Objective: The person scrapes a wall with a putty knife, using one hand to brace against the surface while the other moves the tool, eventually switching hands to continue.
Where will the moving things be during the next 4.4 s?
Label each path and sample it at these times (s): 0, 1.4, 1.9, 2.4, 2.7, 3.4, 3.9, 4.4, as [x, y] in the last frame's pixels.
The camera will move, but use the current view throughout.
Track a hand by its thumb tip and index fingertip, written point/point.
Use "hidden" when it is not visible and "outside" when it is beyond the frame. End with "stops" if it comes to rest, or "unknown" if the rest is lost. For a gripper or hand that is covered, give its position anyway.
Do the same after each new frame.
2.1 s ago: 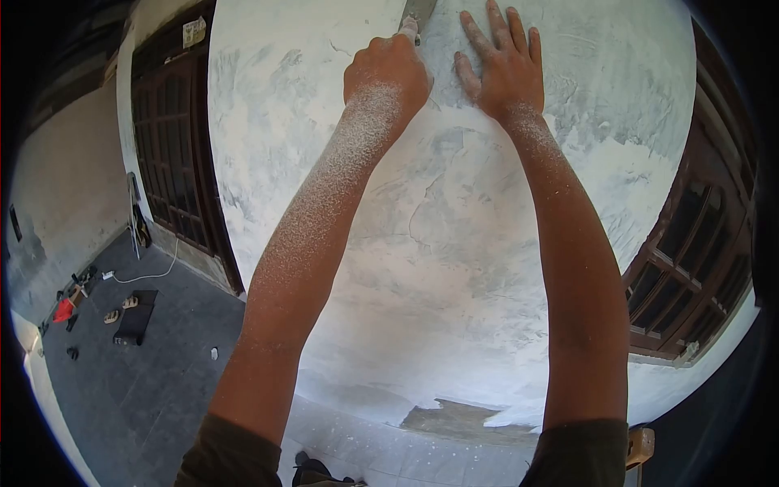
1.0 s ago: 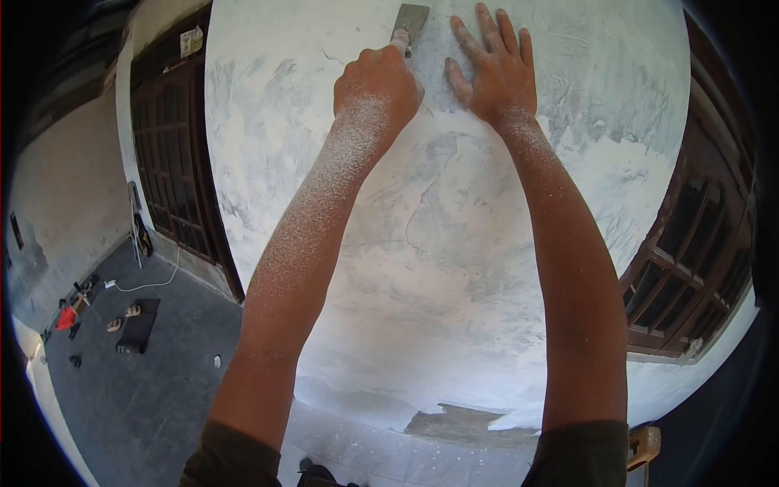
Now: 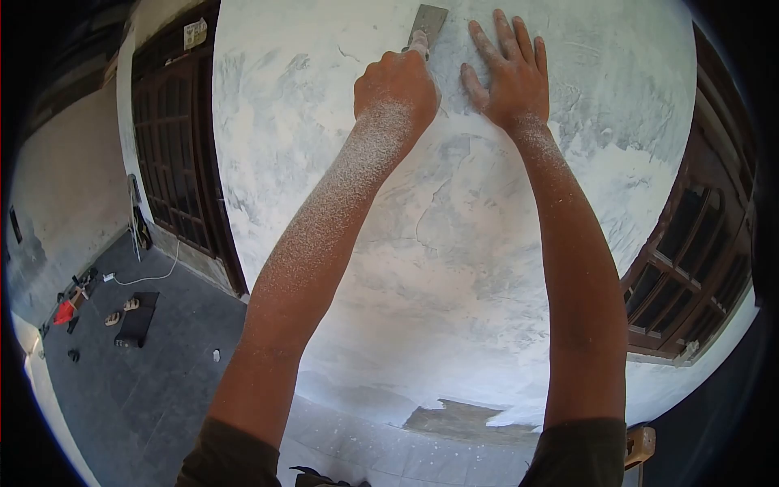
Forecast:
metal putty knife: [422, 34] [424, 19] [429, 1] [432, 16] [431, 5] [430, 5] [429, 16] [427, 2]
left hand: [418, 69]/[414, 40] [426, 63]/[418, 31] [437, 53]/[424, 33] [441, 62]/[424, 36] [440, 57]/[426, 28] [438, 56]/[424, 21] [434, 62]/[421, 25] [436, 48]/[421, 16]

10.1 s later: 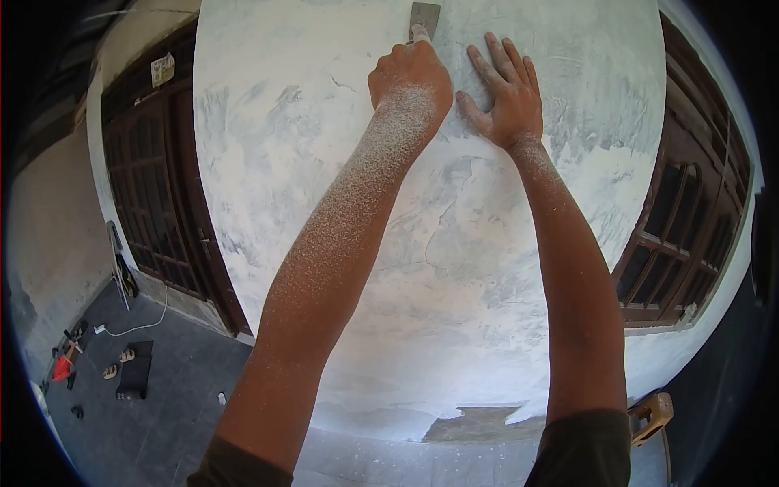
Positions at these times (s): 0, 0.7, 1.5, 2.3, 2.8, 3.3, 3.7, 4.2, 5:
metal putty knife: [422, 27] [426, 30] [425, 58] [422, 75] [427, 46] [431, 38] [429, 49] [424, 109] [424, 94]
left hand: [433, 69]/[414, 41] [432, 74]/[417, 37] [434, 93]/[417, 58] [426, 119]/[409, 80] [432, 101]/[419, 77] [437, 85]/[421, 52] [438, 95]/[421, 60] [432, 144]/[417, 110] [429, 129]/[414, 97]

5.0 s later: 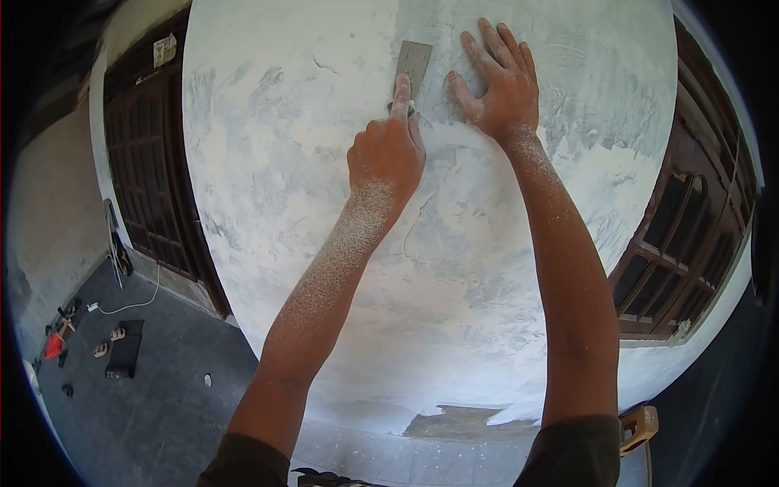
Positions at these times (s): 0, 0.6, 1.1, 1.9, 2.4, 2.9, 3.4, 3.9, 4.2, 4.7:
metal putty knife: [408, 77] [411, 11] [413, 43] [414, 32] [410, 3] [415, 45] [412, 7] outside outside [416, 25]
left hand: [412, 114]/[398, 80] [419, 53]/[404, 21] [422, 75]/[403, 44] [419, 70]/[405, 38] [417, 44]/[402, 13] [419, 75]/[405, 41] [418, 52]/[403, 21] [419, 40]/[402, 5] [417, 33]/outside [421, 61]/[404, 23]

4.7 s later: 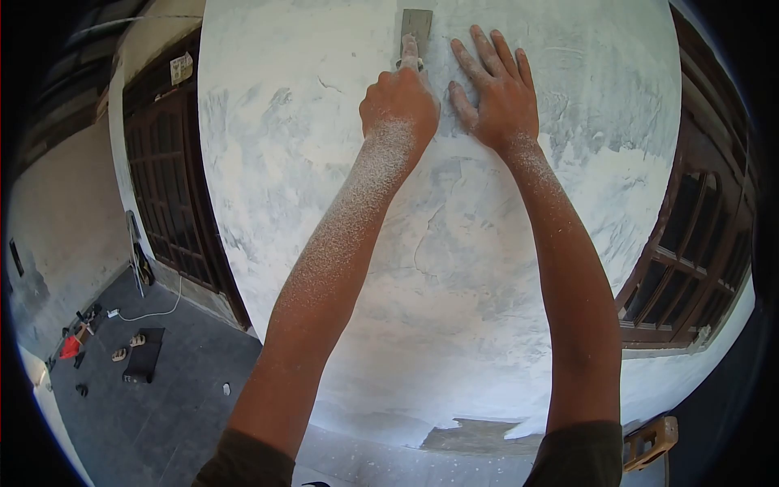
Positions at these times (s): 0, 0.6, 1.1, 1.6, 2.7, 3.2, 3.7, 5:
metal putty knife: [413, 40] [408, 11] [407, 33] [405, 15] [405, 15] [415, 47] [405, 38] [402, 37]
left hand: [420, 76]/[401, 39] [421, 49]/[402, 18] [422, 70]/[397, 36] [418, 58]/[396, 24] [414, 55]/[398, 18] [422, 86]/[406, 48] [415, 81]/[396, 48] [407, 72]/[391, 38]

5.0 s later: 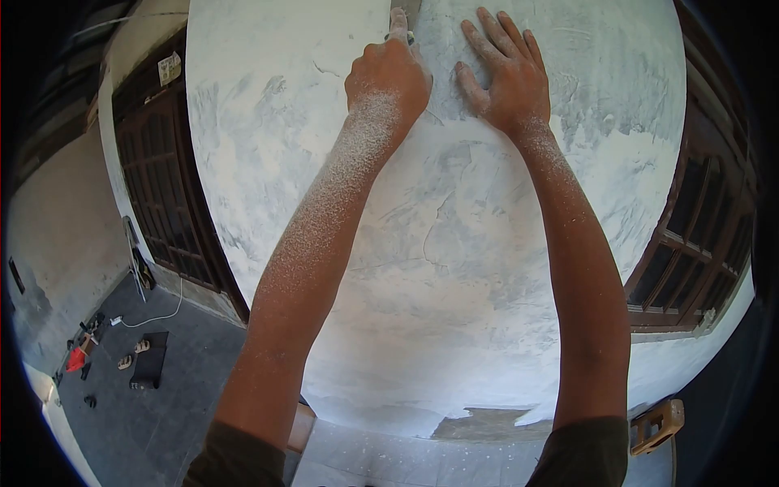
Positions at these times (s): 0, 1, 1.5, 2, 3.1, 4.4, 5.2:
metal putty knife: [403, 17] [407, 10] [410, 37] [406, 29] [404, 51] [405, 23] [409, 69]
left hand: [410, 53]/[391, 19] [417, 50]/[395, 13] [417, 74]/[397, 37] [414, 68]/[394, 34] [415, 93]/[394, 58] [413, 62]/[394, 24] [417, 117]/[397, 76]

